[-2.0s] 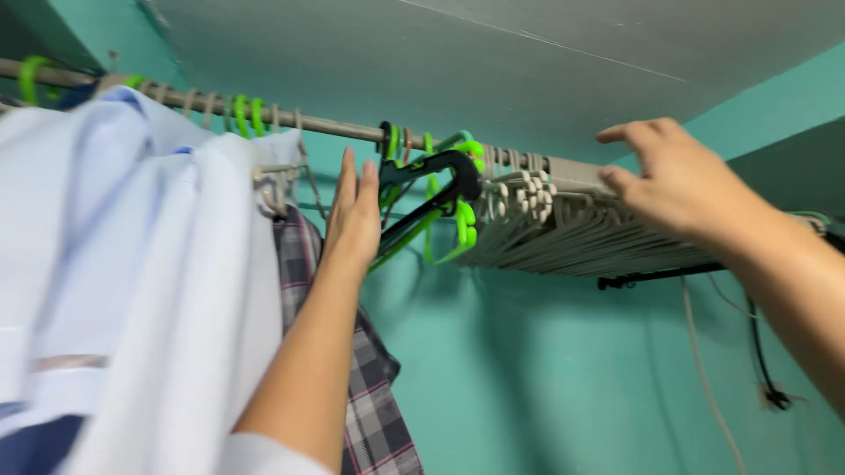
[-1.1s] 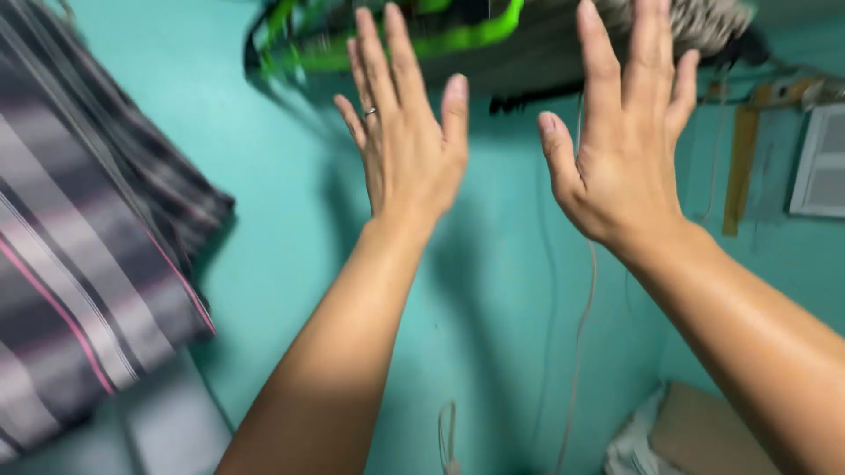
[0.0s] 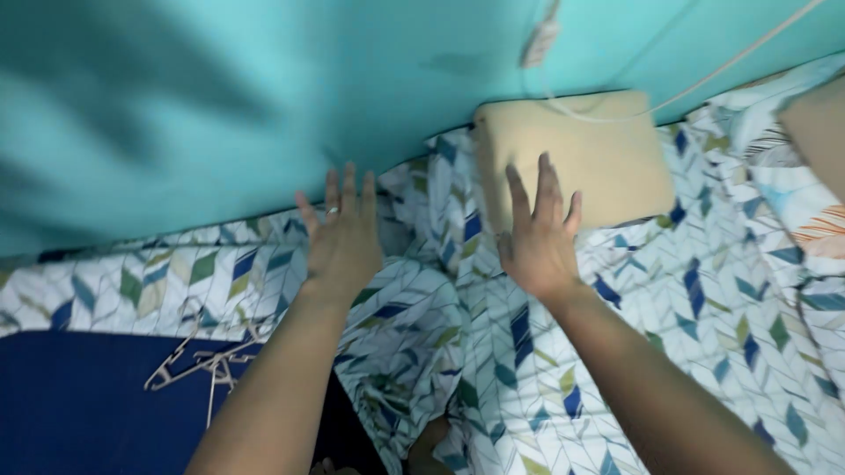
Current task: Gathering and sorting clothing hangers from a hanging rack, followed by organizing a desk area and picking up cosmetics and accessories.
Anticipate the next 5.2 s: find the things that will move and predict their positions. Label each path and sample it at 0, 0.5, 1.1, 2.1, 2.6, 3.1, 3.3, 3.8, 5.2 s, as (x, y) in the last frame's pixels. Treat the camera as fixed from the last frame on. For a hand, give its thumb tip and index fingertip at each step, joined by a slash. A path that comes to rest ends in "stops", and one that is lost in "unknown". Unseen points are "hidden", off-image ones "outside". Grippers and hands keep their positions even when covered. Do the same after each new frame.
bunch of beige plastic hangers: (218, 359) (218, 359) (300, 351) (286, 354) (272, 329) (275, 406) outside outside hidden
left hand: (363, 231)/(364, 172) (243, 383)/(230, 335) (244, 310)/(222, 282) (215, 380)/(210, 376) (244, 306)/(249, 291) (256, 396)/(269, 380) (257, 432)/(246, 433) outside outside
right hand: (506, 240)/(517, 165) (390, 358)/(371, 302) (384, 422)/(374, 403) (398, 345)/(388, 336) unknown

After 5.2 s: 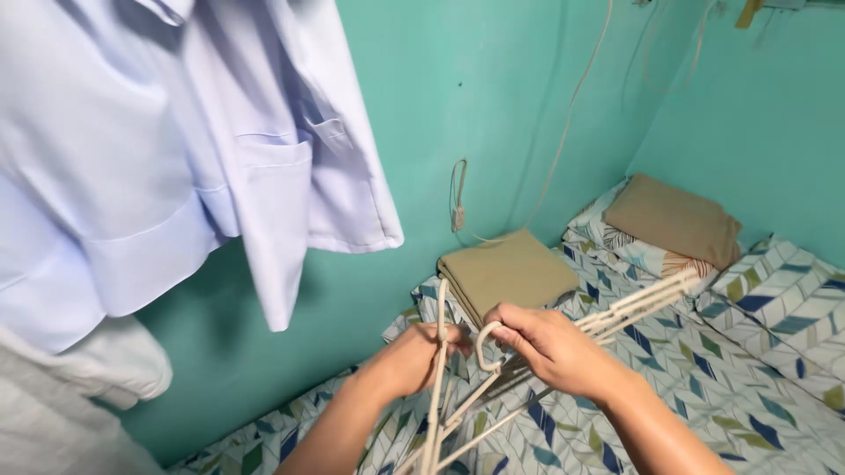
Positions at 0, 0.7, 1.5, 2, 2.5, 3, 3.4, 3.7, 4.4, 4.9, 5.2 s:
bunch of beige plastic hangers: (508, 369) (535, 408) (456, 346) (555, 376) (553, 335) (503, 155) (555, 13) outside outside outside outside
left hand: (453, 340)/(457, 345) (474, 374)/(487, 366) (385, 260)/(407, 269) (536, 278)/(551, 290) (544, 274)/(549, 274) (516, 95)/(515, 83) outside outside outside outside outside
right hand: (495, 331)/(492, 331) (473, 341)/(449, 320) (578, 258)/(598, 271) (543, 292)/(541, 277) (568, 257)/(557, 235) (508, 120)/(526, 56) (626, 56)/(617, 1) (651, 10)/outside outside outside outside

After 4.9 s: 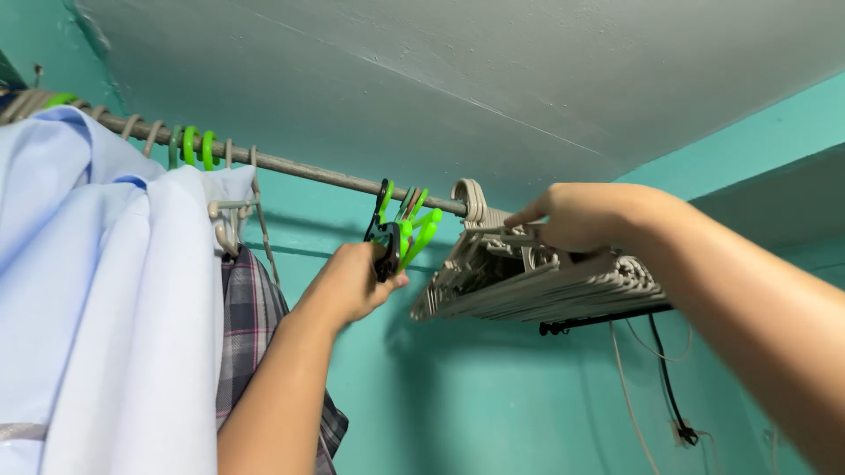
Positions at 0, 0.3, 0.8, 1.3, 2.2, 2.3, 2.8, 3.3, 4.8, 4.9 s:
bunch of green and black plastic hangers: (400, 240) (393, 232) (415, 230) (358, 262) stops
bunch of beige plastic hangers: (488, 264) (472, 246) (469, 229) hidden hidden hidden hidden hidden hidden hidden
left hand: (403, 276)/(388, 270) (396, 280)/(398, 269) (429, 279)/(434, 256) unknown
right hand: (548, 234)/(504, 228) (481, 222)/(463, 218) (464, 147)/(456, 130) outside unknown

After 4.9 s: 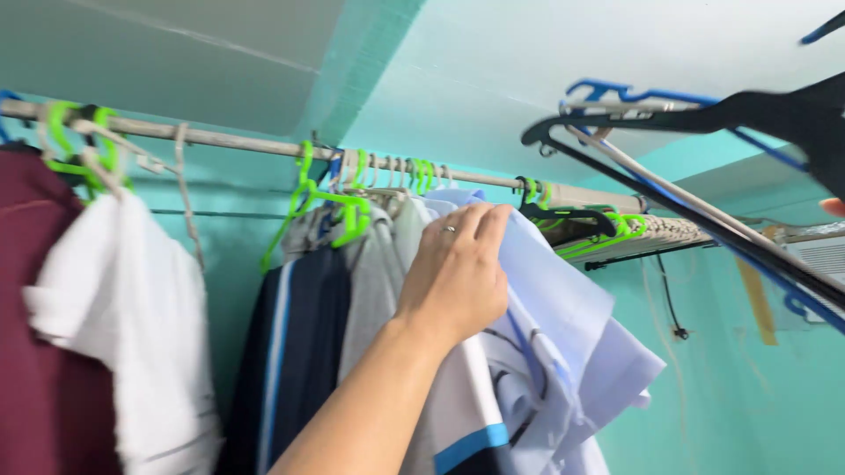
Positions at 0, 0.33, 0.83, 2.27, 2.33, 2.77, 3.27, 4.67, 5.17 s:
bunch of black, blue and beige hangers: hidden (552, 195) (369, 176) hidden hidden (386, 175) (386, 175) hidden hidden
gray hoodie on a hanger: (374, 297) (374, 297) (374, 297) (374, 297) (374, 297) (374, 297) (317, 308) hidden hidden
white striped towel on a hanger: (139, 330) (139, 330) (139, 330) (20, 345) (12, 340) outside outside (108, 275) (68, 324)
left hand: (488, 258)/(499, 202) (406, 211)/(412, 168) (195, 185)/(211, 158) (15, 288)/outside outside outside (66, 293)/(40, 246) (177, 307)/(127, 277) (94, 283)/(10, 264)

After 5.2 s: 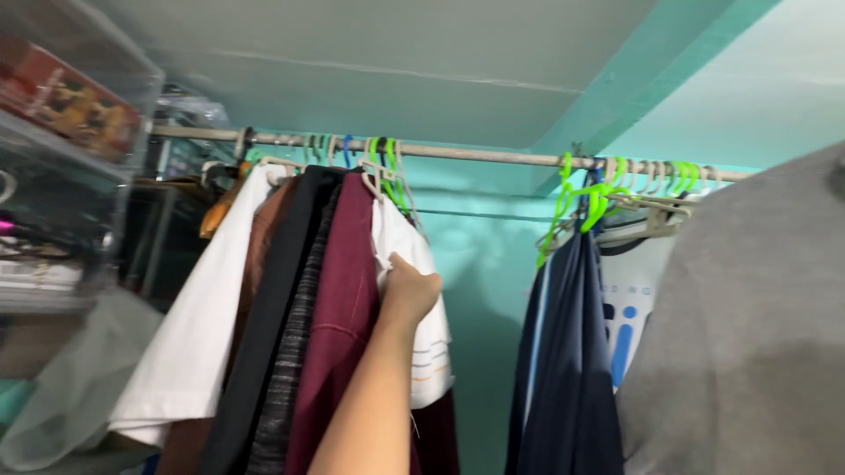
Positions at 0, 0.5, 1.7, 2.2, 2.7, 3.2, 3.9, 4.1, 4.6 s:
gray hoodie on a hanger: hidden (592, 303) (392, 291) (337, 293) (283, 195) stops
bunch of wooden and plastic hangers: (222, 205) (222, 205) (222, 205) (222, 205) (222, 205) (222, 205) (152, 208) (148, 200) (169, 201)
left hand: (430, 276)/(388, 254) (416, 277)/(380, 267) (484, 351)/(496, 323) (395, 347)/(394, 346) (213, 280)/(125, 268) (6, 218)/(32, 240) (112, 146)/(113, 147) (127, 144)/(133, 155) (168, 170)/(173, 177)

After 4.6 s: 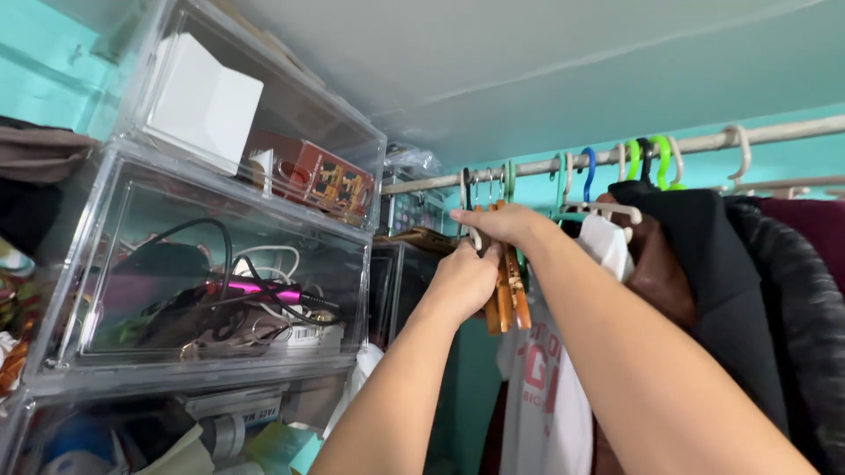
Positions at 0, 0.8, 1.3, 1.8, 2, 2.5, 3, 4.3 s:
bunch of wooden and plastic hangers: (499, 277) (504, 260) (528, 266) (520, 292) (507, 294) (534, 314) outside hidden
left hand: (496, 243)/(484, 247) (474, 273)/(433, 252) (467, 293)/(448, 297) (469, 266)/(510, 280) (479, 256)/(515, 270) (489, 254)/(516, 273) outside/(558, 390) unknown
right hand: (451, 217)/(476, 236) (485, 242)/(494, 236) (500, 235)/(508, 238) (485, 242)/(504, 245) (479, 239)/(483, 258) (505, 225)/(493, 250) outside unknown

